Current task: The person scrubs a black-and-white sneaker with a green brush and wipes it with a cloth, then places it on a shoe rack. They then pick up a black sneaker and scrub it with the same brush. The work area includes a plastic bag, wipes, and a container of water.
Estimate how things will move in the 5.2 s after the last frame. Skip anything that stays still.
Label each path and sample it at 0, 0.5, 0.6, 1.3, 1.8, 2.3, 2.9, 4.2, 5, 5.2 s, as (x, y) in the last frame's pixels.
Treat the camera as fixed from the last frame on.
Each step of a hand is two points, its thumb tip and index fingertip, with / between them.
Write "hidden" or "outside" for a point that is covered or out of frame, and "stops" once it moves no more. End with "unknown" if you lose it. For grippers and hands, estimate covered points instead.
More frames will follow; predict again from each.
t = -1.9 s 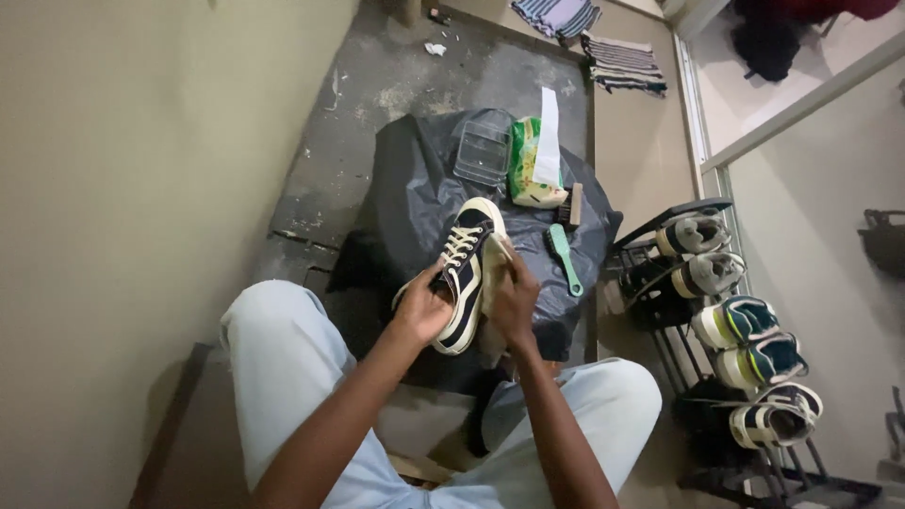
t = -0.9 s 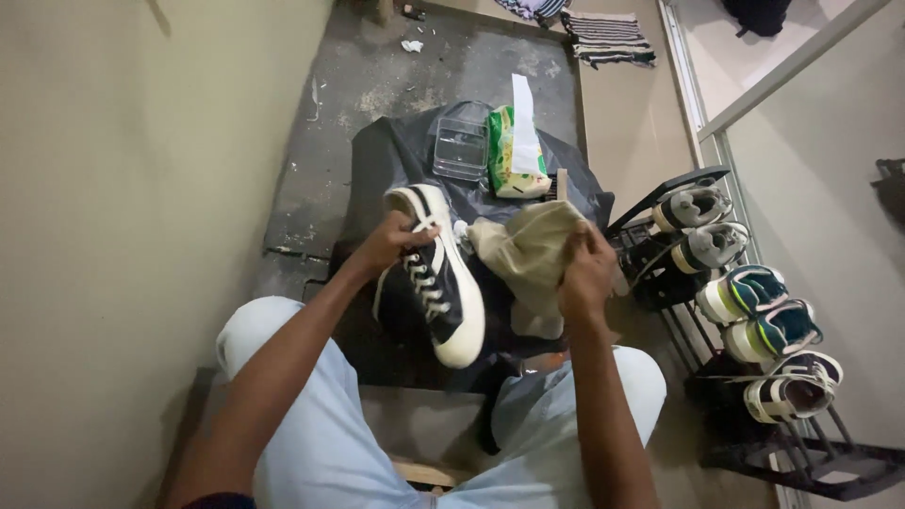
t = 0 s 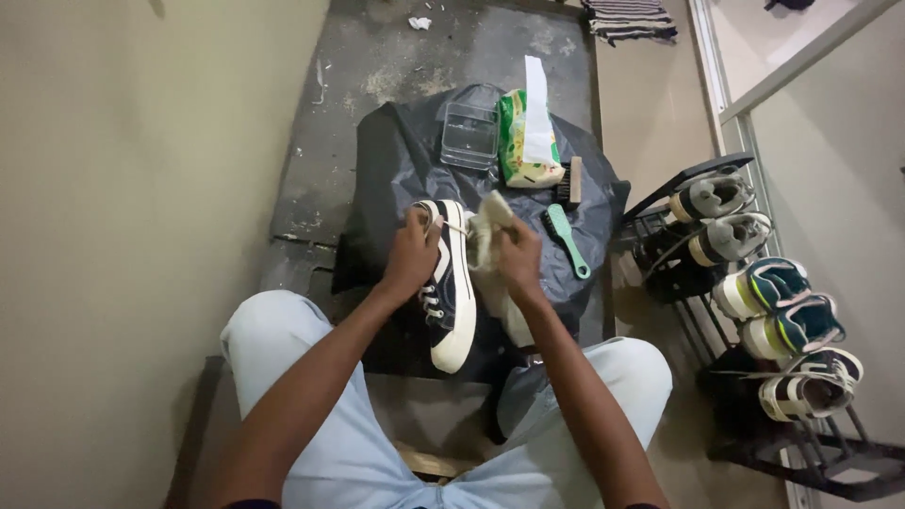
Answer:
black-and-white canvas sneaker: (448, 286) (444, 286) (444, 286) (443, 283) (440, 282) (440, 280) (444, 281) (458, 269) (488, 233) (504, 233)
beige cloth: (493, 262) (492, 255) (493, 257) (490, 259) (489, 261) (485, 294) (487, 260) (474, 295) (549, 308) (549, 308)
left hand: (440, 217)/(428, 219) (436, 213)/(434, 241) (443, 223)/(436, 243) (443, 235)/(417, 218) (439, 235)/(413, 218) (441, 231)/(419, 212) (443, 231)/(423, 217) (453, 223)/(424, 202) (432, 253)/(437, 253) (447, 275)/(454, 271)
right hand: (492, 232)/(491, 216) (503, 220)/(503, 206) (500, 222)/(496, 208) (475, 230)/(464, 214) (464, 300)/(450, 295) (471, 237)/(459, 221) (467, 284)/(451, 265) (480, 332)/(467, 322) (453, 295)/(520, 251) (469, 298)/(545, 251)

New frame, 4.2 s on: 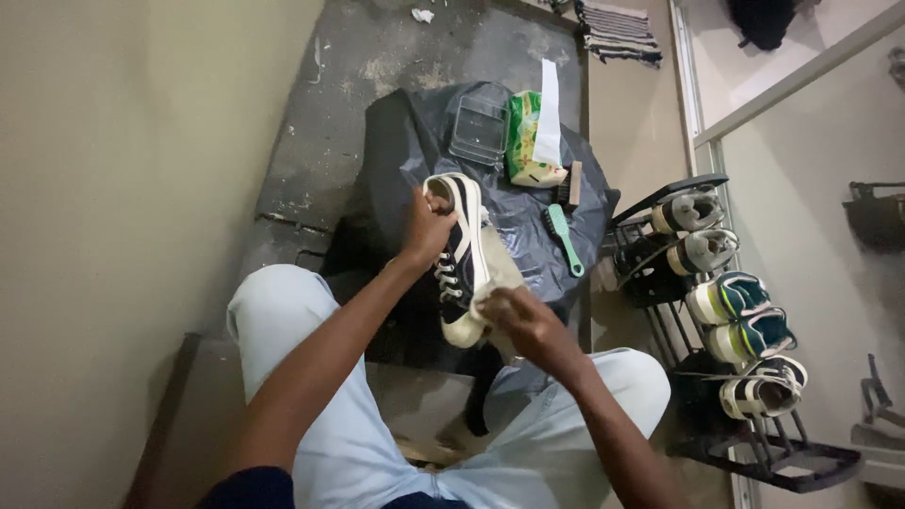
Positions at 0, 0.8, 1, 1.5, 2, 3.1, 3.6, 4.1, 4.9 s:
black-and-white canvas sneaker: (458, 260) (496, 226) (511, 227) (516, 244) (617, 252) (853, 463) (821, 419) (810, 426) (810, 425)
beige cloth: (499, 280) (570, 296) stops
left hand: (457, 214)/(430, 192) (437, 242)/(439, 242) (449, 265)/(455, 262) (485, 290)/(455, 243) (592, 294)/(599, 255) (833, 465)/(829, 446) (811, 436)/(800, 416) (793, 439)/(782, 414) (787, 442)/(782, 424)
right hand: (489, 319)/(478, 308) (466, 282)/(529, 245) (479, 286)/(552, 246) (511, 281)/(545, 251) (604, 302)/(637, 276) (812, 501)/(799, 502) (802, 459)/(792, 457) (787, 449)/(789, 453) (769, 458)/(760, 457)

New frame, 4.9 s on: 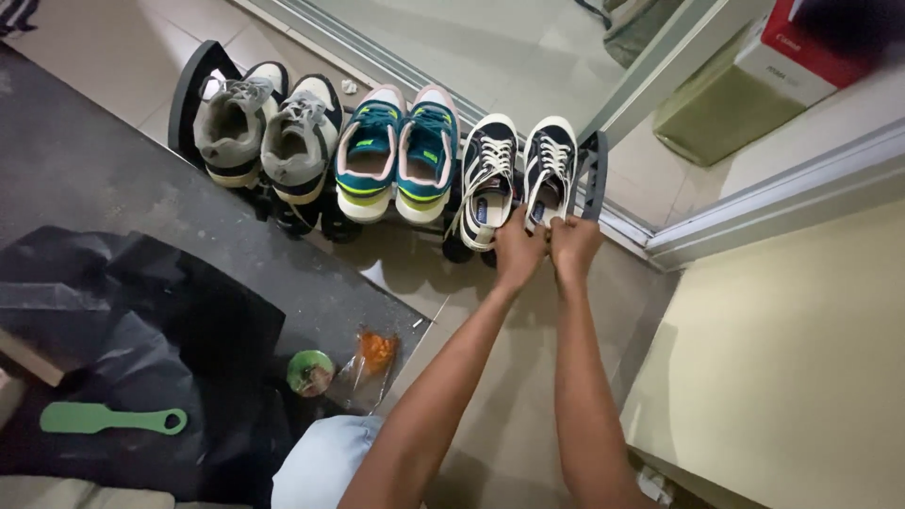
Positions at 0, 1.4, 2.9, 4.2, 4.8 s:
left hand: (544, 227)/(531, 206) (541, 274)/(523, 239) (465, 253)/(465, 243) (166, 392)/(180, 394) (237, 255)/(235, 240)
right hand: (561, 227)/(555, 237) (554, 232)/(547, 245) (564, 223)/(555, 240) (307, 263)/(304, 244) (297, 205)/(304, 185)

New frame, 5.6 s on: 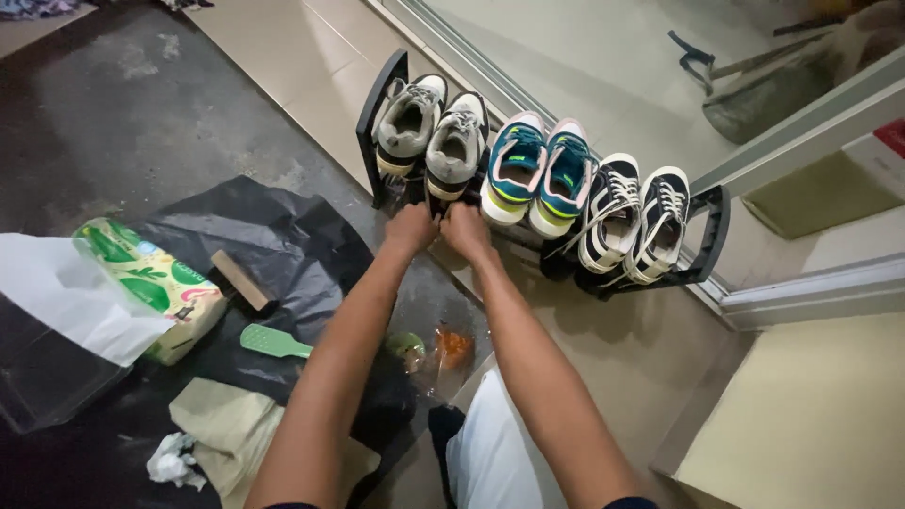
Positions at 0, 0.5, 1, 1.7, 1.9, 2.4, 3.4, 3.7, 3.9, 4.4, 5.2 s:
all-black sneaker: (403, 195) (399, 190) (400, 188) (403, 197) (405, 207) (401, 227) (455, 354) (433, 324) (358, 317) outside outside
all-black sneaker: (447, 206) (444, 211) (442, 209) (444, 212) (450, 215) (457, 235) (510, 362) (515, 343) (461, 343) outside outside
left hand: (434, 227)/(424, 217) (418, 224)/(414, 181) (423, 209)/(412, 175) (420, 218)/(411, 191) (418, 200)/(402, 213) (419, 265)/(405, 250) (476, 402)/(453, 384) (468, 432)/(440, 400) (416, 481)/(378, 448) outside outside
right hand: (442, 223)/(447, 222) (446, 235)/(464, 200) (442, 228)/(458, 196) (446, 227)/(454, 211) (446, 237)/(454, 220) (441, 264)/(448, 255) (510, 378)/(519, 347) (521, 384)/(529, 354) (480, 425)/(492, 400) outside outside

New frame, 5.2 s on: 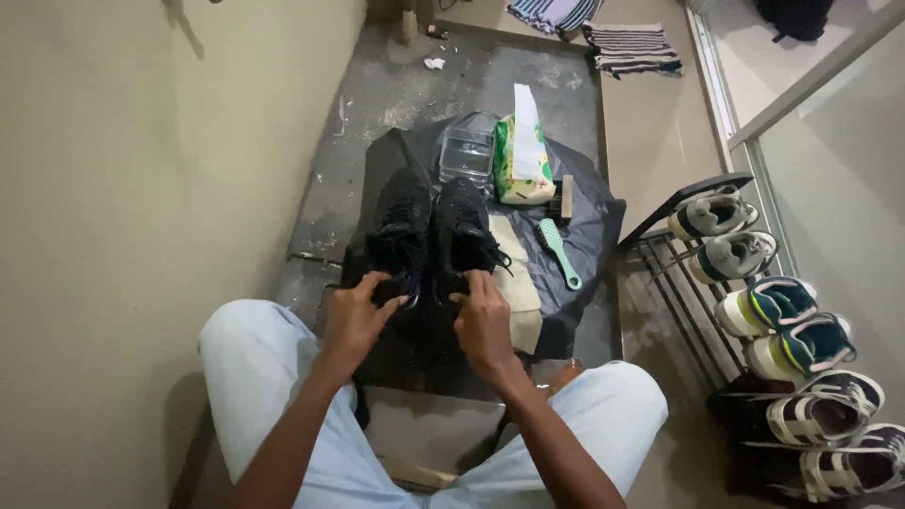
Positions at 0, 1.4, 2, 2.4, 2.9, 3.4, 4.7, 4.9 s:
all-black sneaker: (399, 238) (684, 360) (701, 335) (696, 330) (689, 328) (687, 340) (433, 234) (434, 231)
all-black sneaker: (464, 243) (743, 409) (702, 373) (707, 369) (720, 370) stops
left hand: (399, 296)/(388, 280) (642, 410)/(648, 392) (656, 369)/(665, 355) (661, 366)/(665, 351) (664, 366)/(665, 349) (665, 385)/(670, 363) (410, 252)/(408, 223) (416, 250)/(411, 220)
right hand: (454, 295)/(463, 282) (695, 438)/(714, 435) (673, 389)/(692, 378) (690, 371)/(710, 366) (711, 374)/(718, 376) (686, 373)/(680, 370) (443, 255)/(447, 251) (449, 256)/(451, 258)

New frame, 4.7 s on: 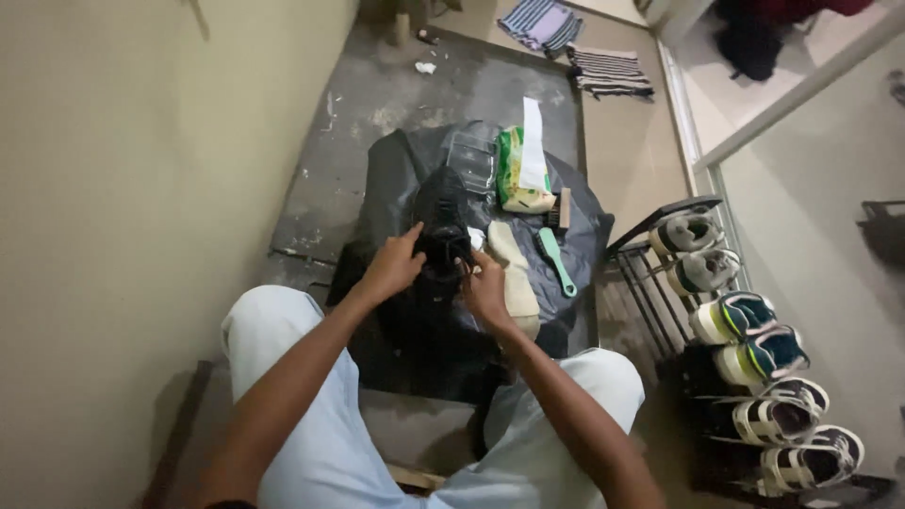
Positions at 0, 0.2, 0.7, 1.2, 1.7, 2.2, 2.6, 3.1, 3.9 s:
green-handled brush: (556, 262) (556, 262) (556, 262) (552, 253) (551, 251) (546, 245) (543, 237) (534, 238) (529, 231)
all-black sneaker: (444, 233) (445, 231) (441, 234) (439, 231) (439, 231) (439, 231) (439, 231) (439, 229) (416, 233)
left hand: (421, 251)/(418, 222) (430, 248)/(422, 219) (424, 247)/(421, 224) (424, 241)/(414, 216) (448, 156)/(445, 163) (443, 160)/(440, 154) (446, 231)/(446, 233) (454, 282)/(462, 229) (404, 263)/(391, 210)
right hand: (453, 255)/(455, 251) (457, 256)/(457, 258) (535, 237)/(533, 231) (559, 276)/(567, 272) (553, 273)/(564, 269) (548, 270)/(554, 272) (554, 257)/(554, 256) (552, 256)/(550, 245) (541, 253)/(542, 237)

